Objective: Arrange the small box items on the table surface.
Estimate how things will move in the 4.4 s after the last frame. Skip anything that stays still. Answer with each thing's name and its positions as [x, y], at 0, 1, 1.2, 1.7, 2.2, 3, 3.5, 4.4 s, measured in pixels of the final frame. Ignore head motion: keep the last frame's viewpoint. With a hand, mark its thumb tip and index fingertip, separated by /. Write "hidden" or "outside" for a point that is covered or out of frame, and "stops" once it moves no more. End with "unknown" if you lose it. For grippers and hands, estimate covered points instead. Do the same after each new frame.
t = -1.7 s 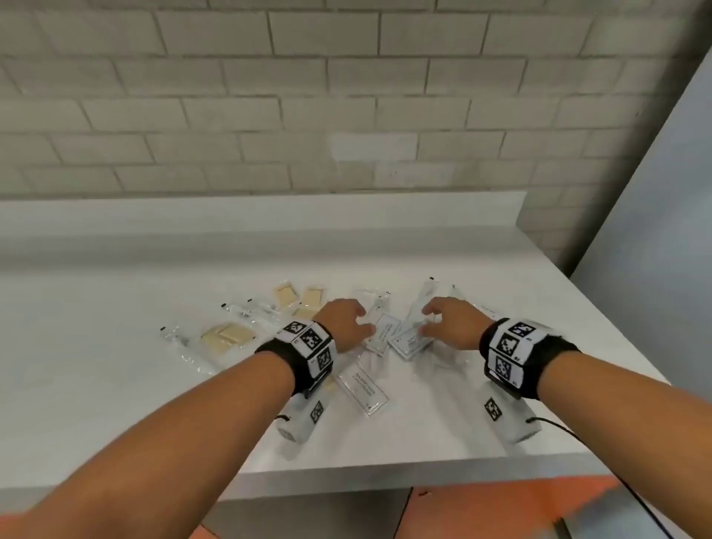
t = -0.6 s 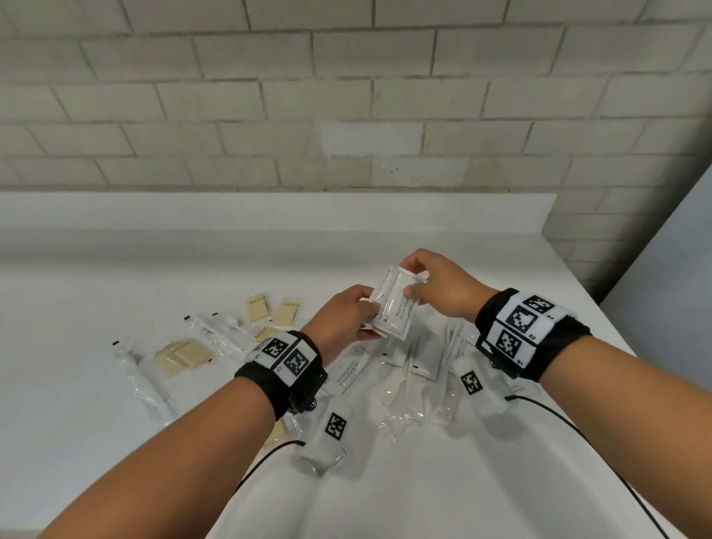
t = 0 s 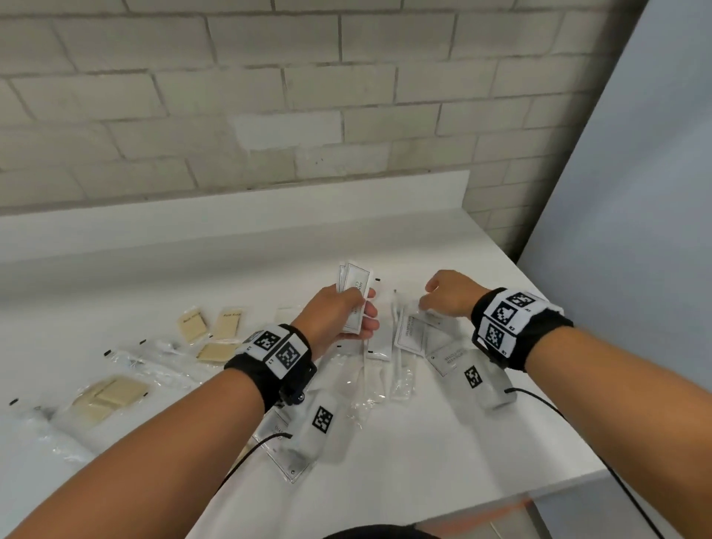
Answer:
stack of small white printed packets: [355, 291] [370, 278] [345, 257] [273, 274] [255, 337] [257, 351] [240, 289] [341, 228]
stack of small white printed packets: [413, 331] [409, 304] [381, 258] [317, 262] [326, 345] [295, 416] [295, 305] [398, 226]
left hand: [361, 297]/[375, 296] [392, 296]/[388, 292] [373, 266]/[380, 266] [313, 287]/[308, 274] [278, 363]/[264, 369] [271, 381]/[245, 357] [269, 322]/[269, 311] [345, 230]/[336, 231]
right hand: [427, 301]/[433, 293] [395, 290]/[405, 274] [359, 244]/[378, 219] [281, 254]/[323, 241] [291, 346]/[298, 347] [281, 445]/[292, 435] [271, 312]/[279, 303] [384, 225]/[394, 222]

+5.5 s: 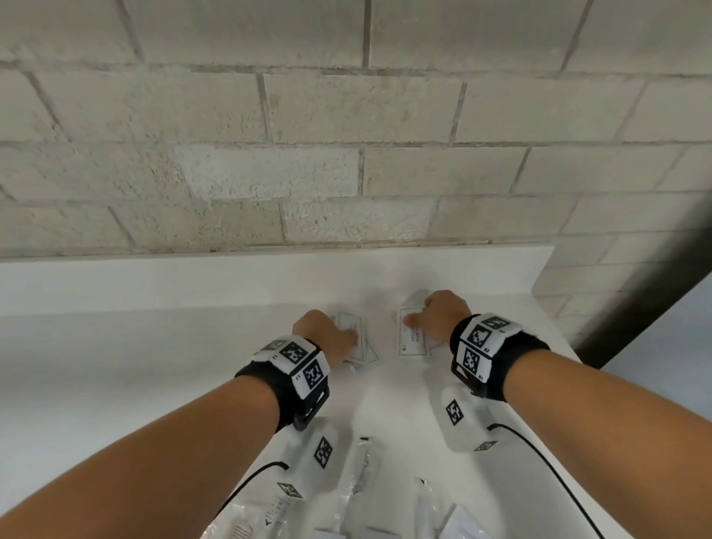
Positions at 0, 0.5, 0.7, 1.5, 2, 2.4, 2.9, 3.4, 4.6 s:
stack of small white printed packets: [355, 338] [361, 317] [363, 308] [346, 305] [346, 305] [346, 305] [346, 305] [336, 316] [352, 314]
stack of small white printed packets: [414, 331] [406, 327] [402, 316] [407, 317] [409, 313] [409, 314] [411, 309] stops
left hand: [352, 330]/[337, 346] [369, 335]/[339, 321] [360, 324]/[345, 330] [405, 312]/[388, 324] [402, 312]/[399, 319] [405, 324]/[409, 320] [320, 286]/[308, 302] [326, 316]/[323, 315] [343, 321]/[344, 317]
right hand: [405, 318]/[423, 310] [393, 343]/[412, 330] [397, 336]/[408, 321] [423, 347]/[431, 345] [417, 349]/[417, 332] [420, 346]/[417, 328] [362, 335]/[375, 311] [338, 354]/[352, 332] [357, 348]/[370, 329]

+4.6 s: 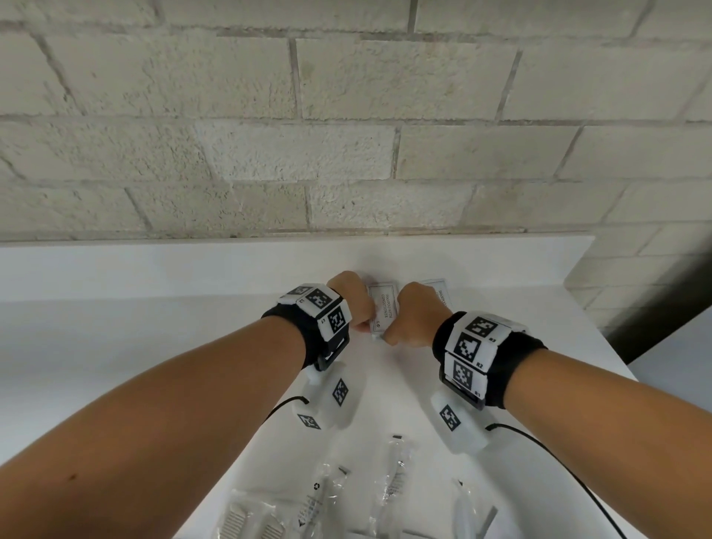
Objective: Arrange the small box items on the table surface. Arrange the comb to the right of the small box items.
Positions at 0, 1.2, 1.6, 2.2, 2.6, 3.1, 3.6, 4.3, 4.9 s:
bunch of white combs in clear wrappers: hidden outside outside outside outside outside outside [244, 531] outside
left hand: [368, 311]/[370, 308] outside outside outside outside outside/[217, 534] outside/[138, 532] [204, 508]/[222, 508] outside
right hand: [384, 341]/[400, 321] outside outside outside outside outside outside outside/[274, 486] outside

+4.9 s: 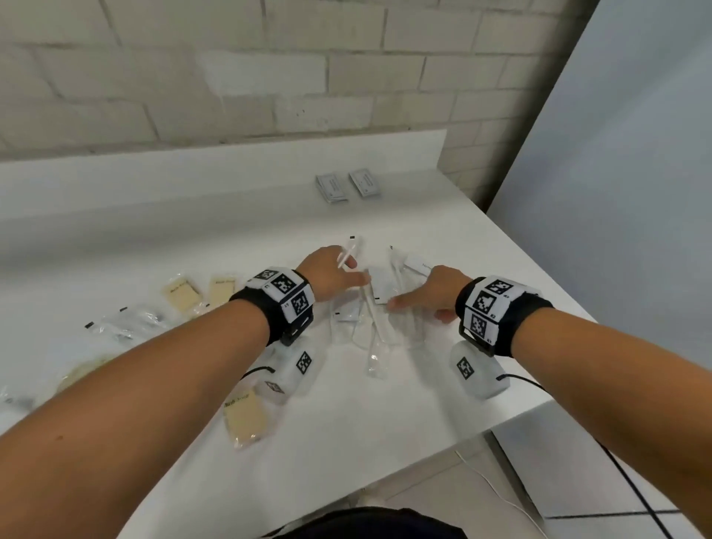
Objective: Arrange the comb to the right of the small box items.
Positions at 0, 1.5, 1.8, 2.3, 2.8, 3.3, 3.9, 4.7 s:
bunch of white combs in clear wrappers: [362, 302] [319, 270] [317, 263] [316, 262] [349, 225] [408, 183] [403, 195] [410, 190]
white comb in clear wrapper: [407, 306] [403, 359] [387, 341] [405, 291] [426, 233] [511, 138] [460, 142] [465, 132]
left hand: [369, 273]/[352, 269] [360, 328]/[338, 310] [354, 334]/[337, 320] [336, 297]/[317, 293] [338, 224]/[337, 228] [410, 165]/[399, 160] [397, 184]/[395, 191] [419, 172]/[407, 174]
right hand: [387, 307]/[422, 305] [389, 336]/[408, 326] [395, 346]/[395, 335] [381, 337]/[377, 331] [395, 208]/[404, 217] [457, 176]/[468, 169] [424, 184]/[425, 183] [432, 182]/[436, 178]

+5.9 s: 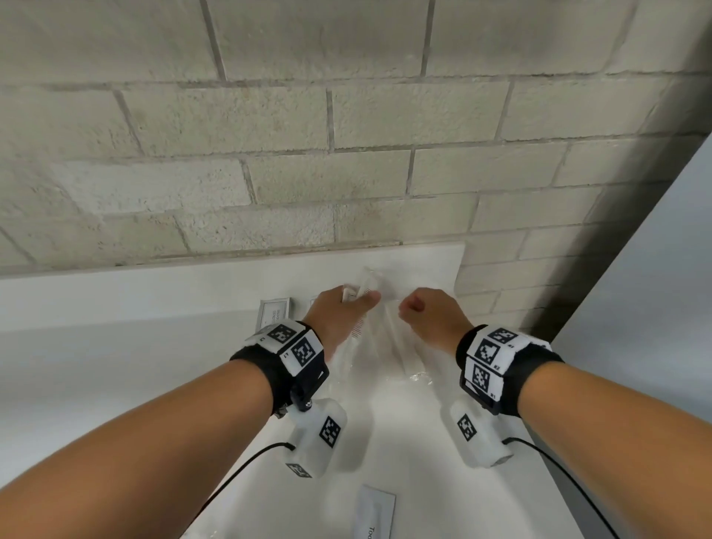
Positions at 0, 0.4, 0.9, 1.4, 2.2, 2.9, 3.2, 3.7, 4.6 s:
bunch of white combs in clear wrappers: [358, 328] [362, 341] [377, 346] [380, 343] [366, 345] [401, 345] [410, 343] [422, 335] [395, 311]
white comb in clear wrapper: [407, 345] [407, 345] [407, 345] [407, 345] [423, 349] [433, 352] [442, 346] [448, 338] [453, 338]
left hand: [383, 288]/[375, 301] [373, 298]/[378, 311] [361, 302]/[355, 288] [369, 315]/[361, 302] [368, 347]/[361, 327] [402, 326]/[399, 306] [414, 356]/[403, 325] [429, 355]/[417, 325] [446, 356]/[445, 327]
right hand: [402, 311]/[402, 312] [370, 334]/[372, 314] [430, 308]/[427, 300] [431, 322]/[420, 308] [388, 352]/[369, 324] [433, 335]/[416, 311] [430, 351]/[418, 320] [453, 340]/[437, 317] [461, 339]/[446, 313]

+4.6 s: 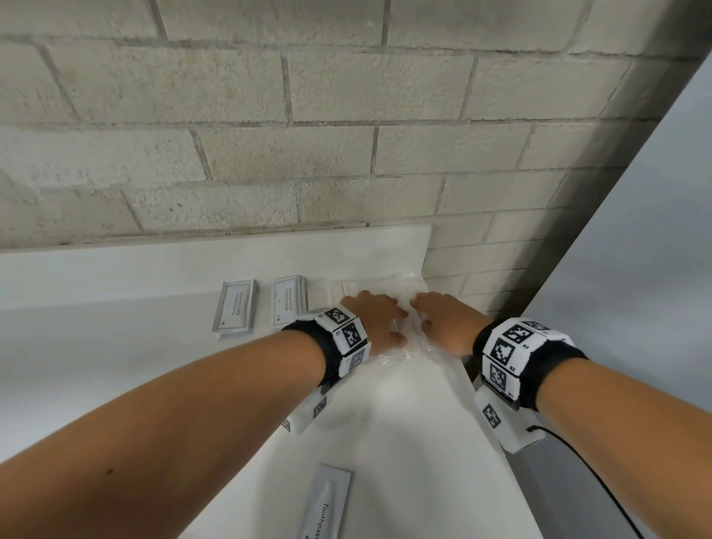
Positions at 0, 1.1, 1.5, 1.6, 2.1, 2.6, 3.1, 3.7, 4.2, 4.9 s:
bunch of white combs in clear wrappers: [356, 291] [356, 291] [356, 291] [356, 291] [356, 291] [356, 291] [360, 315] [351, 306] [330, 320] [325, 321]
white comb in clear wrapper: [413, 319] [402, 316] [411, 316] [413, 316] [411, 316] [401, 315] [388, 308] [372, 299] stops
left hand: [408, 338]/[410, 309] [392, 335]/[387, 305] [414, 339]/[406, 309] [413, 339]/[406, 312] [411, 340]/[402, 314] [391, 339]/[377, 314] [356, 324]/[357, 301] [361, 337]/[356, 318] [326, 331]/[316, 316] [332, 332]/[328, 316]
right hand: [425, 321]/[412, 296] [408, 329]/[396, 302] [427, 325]/[417, 309] [430, 325]/[419, 311] [425, 325]/[419, 319] [405, 330]/[392, 300] [387, 329]/[372, 304] [390, 340]/[373, 311] [355, 336]/[341, 314] [349, 345]/[336, 321]

